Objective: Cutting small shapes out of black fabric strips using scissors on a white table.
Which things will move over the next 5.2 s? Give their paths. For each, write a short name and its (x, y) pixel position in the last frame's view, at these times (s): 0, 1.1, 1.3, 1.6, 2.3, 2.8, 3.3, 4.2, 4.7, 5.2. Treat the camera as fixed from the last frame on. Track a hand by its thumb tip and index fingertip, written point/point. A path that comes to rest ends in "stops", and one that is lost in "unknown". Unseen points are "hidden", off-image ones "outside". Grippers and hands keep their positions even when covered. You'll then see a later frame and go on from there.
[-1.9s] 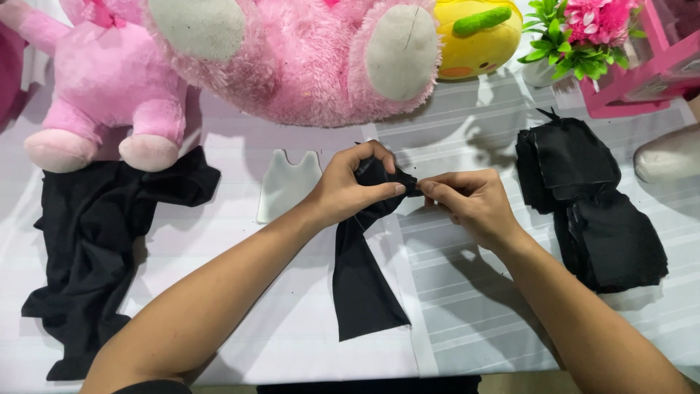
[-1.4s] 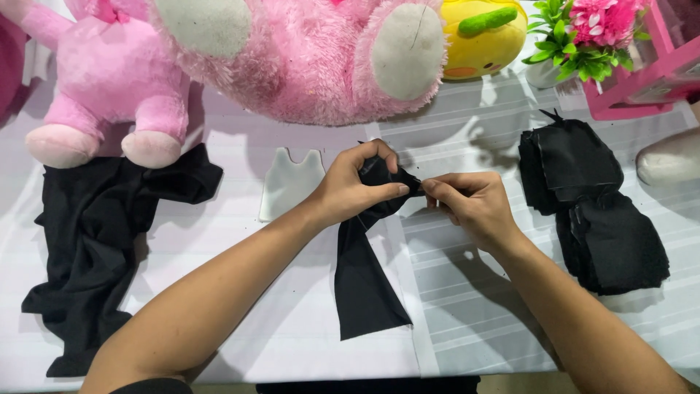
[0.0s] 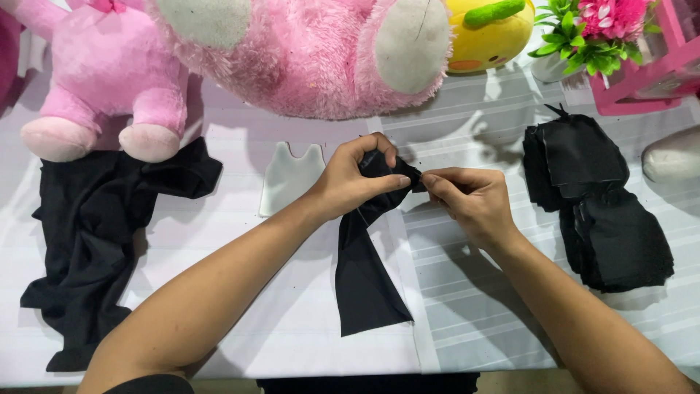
small thread snip scissors: hidden hidden hidden hidden (439, 192) hidden hidden hidden (446, 172) (462, 168)
left hand: (404, 180)/(393, 166) (403, 179)/(395, 163) (405, 179)/(397, 163) (403, 181)/(396, 163) (404, 178)/(396, 163) (405, 179)/(397, 163) (404, 180)/(396, 163) (404, 180)/(395, 163) (403, 186)/(400, 161) (405, 173)/(408, 140)
right hand: (427, 178)/(420, 179) (429, 178)/(419, 180) (427, 177)/(419, 179) (426, 176)/(420, 180) (434, 174)/(423, 181) (428, 178)/(421, 180) (424, 178)/(420, 180) (422, 177)/(419, 182) (431, 176)/(429, 173) (448, 169)/(442, 178)

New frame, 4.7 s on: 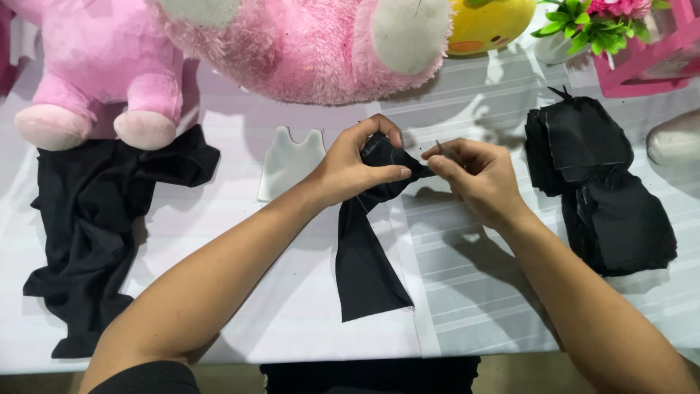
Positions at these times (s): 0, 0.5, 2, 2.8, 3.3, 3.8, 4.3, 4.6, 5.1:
small thread snip scissors: (446, 156) (462, 152) (452, 167) (444, 177) (443, 178) (439, 180) stops
left hand: (402, 172)/(398, 146) (404, 158)/(407, 124) (416, 170)/(420, 154) (412, 169)/(416, 135) (413, 173)/(417, 134) (415, 174)/(418, 135) (414, 173)/(417, 134) (415, 175)/(417, 135) (414, 180)/(419, 142)
right hand: (431, 161)/(429, 158) (448, 153)/(441, 163) (433, 166)/(426, 170) (440, 162)/(421, 182) (432, 161)/(428, 191) (428, 161)/(431, 192) (427, 162)/(430, 191) (427, 162)/(432, 192) (428, 169)/(420, 184)

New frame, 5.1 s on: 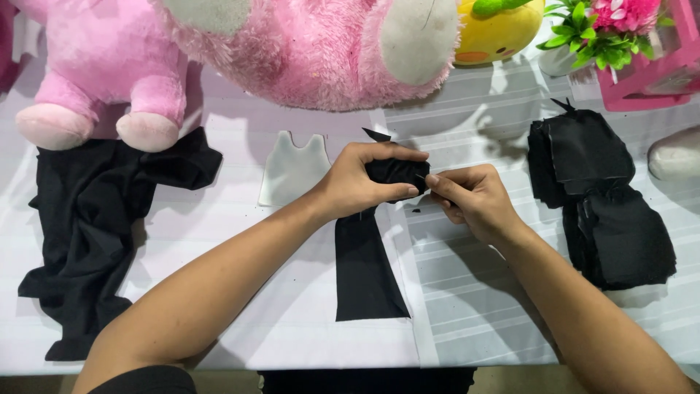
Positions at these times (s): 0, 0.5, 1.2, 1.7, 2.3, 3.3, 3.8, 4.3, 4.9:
small thread snip scissors: (436, 190) (436, 190) (435, 189) (448, 178) (456, 170) (442, 186) (442, 185) (442, 185) (435, 185)
left hand: (417, 190)/(423, 152) (417, 191)/(423, 150) (417, 194)/(424, 151) (402, 150)/(420, 139) (407, 159)/(419, 144) (405, 168)/(410, 143) (404, 165)/(409, 142) (407, 170)/(414, 143) (402, 169)/(406, 141)
right hand: (431, 178)/(422, 193) (431, 178)/(422, 190) (432, 177)/(424, 192) (417, 185)/(421, 181) (435, 175)/(433, 170) (438, 172)/(423, 189) (439, 169)/(423, 185) (436, 165)/(427, 190) (430, 169)/(417, 183)

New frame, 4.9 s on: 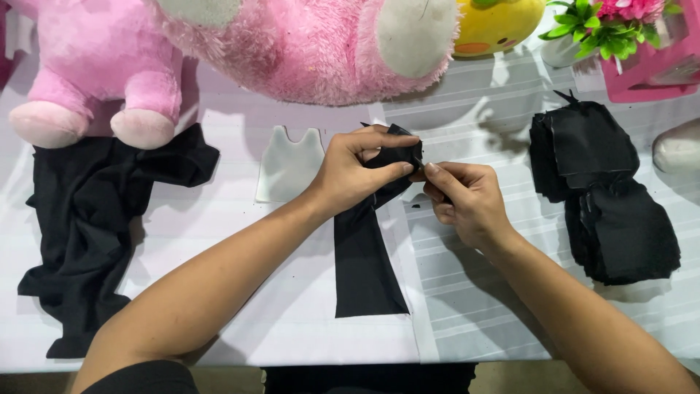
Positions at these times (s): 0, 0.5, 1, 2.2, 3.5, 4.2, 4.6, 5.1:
small thread snip scissors: (434, 181) (432, 183) (430, 183) (433, 183) (430, 174) (455, 161) stops
left hand: (401, 164)/(405, 136) (401, 165)/(405, 137) (405, 166)/(409, 137) (408, 163)/(410, 136) (415, 164)/(417, 135) (408, 158)/(416, 144) (416, 173)/(420, 142) (417, 178)/(428, 167)
right hand: (429, 164)/(416, 178) (427, 168)/(413, 175) (426, 170)/(416, 173) (429, 168)/(411, 175) (428, 163)/(413, 175) (435, 163)/(429, 171) (443, 163)/(439, 173) (440, 159)/(437, 169)

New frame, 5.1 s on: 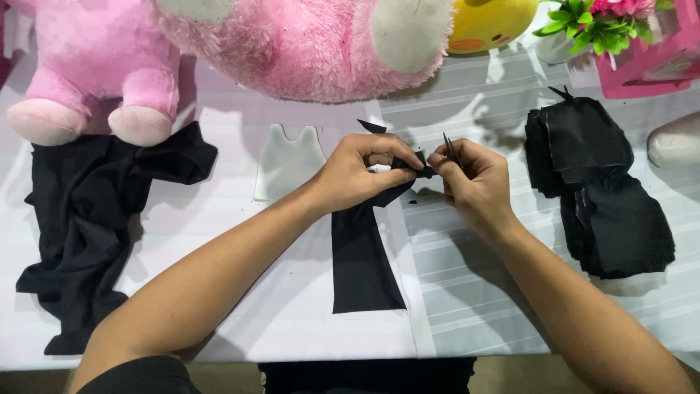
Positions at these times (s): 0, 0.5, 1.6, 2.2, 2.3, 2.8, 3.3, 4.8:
small thread snip scissors: (454, 153) (436, 180) (427, 185) (427, 185) (427, 185) (452, 158) (449, 183) (463, 162)
small black fabric triangle: hidden hidden hidden hidden hidden (417, 157) (428, 124) (428, 124)
left hand: (413, 173)/(424, 162) (408, 167)/(415, 139) (412, 182)/(420, 152) (413, 185)/(424, 152) (413, 185)/(422, 151) (409, 185)/(419, 151) (409, 185)/(418, 131) (391, 156)/(395, 119)
right hand: (436, 155)/(433, 164) (431, 165)/(416, 179) (418, 167)/(420, 192) (420, 168)/(415, 188) (420, 169)/(417, 189) (423, 159)/(422, 167) (423, 189)/(414, 156) (431, 158)/(428, 154)

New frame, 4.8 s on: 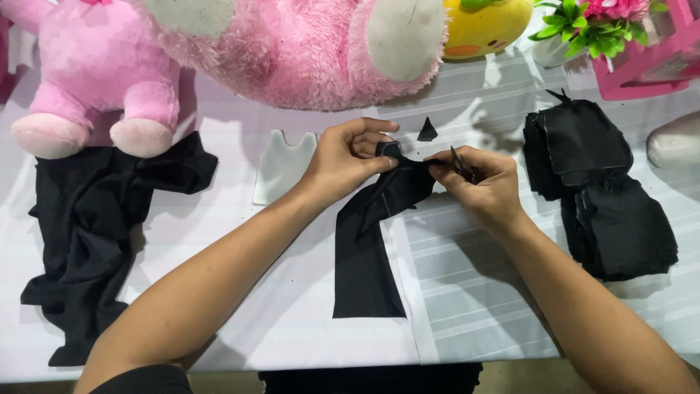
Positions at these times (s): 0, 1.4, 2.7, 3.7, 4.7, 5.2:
small thread snip scissors: (463, 167) (427, 177) (422, 180) stops
left hand: (390, 163)/(394, 126) (404, 163)/(404, 137) (408, 165)/(409, 139) (408, 165)/(409, 138) stops
right hand: (430, 164)/(427, 160) (432, 169)/(412, 172) (425, 172)/(411, 183) (425, 170)/(413, 186) (425, 171)/(412, 192) (424, 169)/(410, 191)

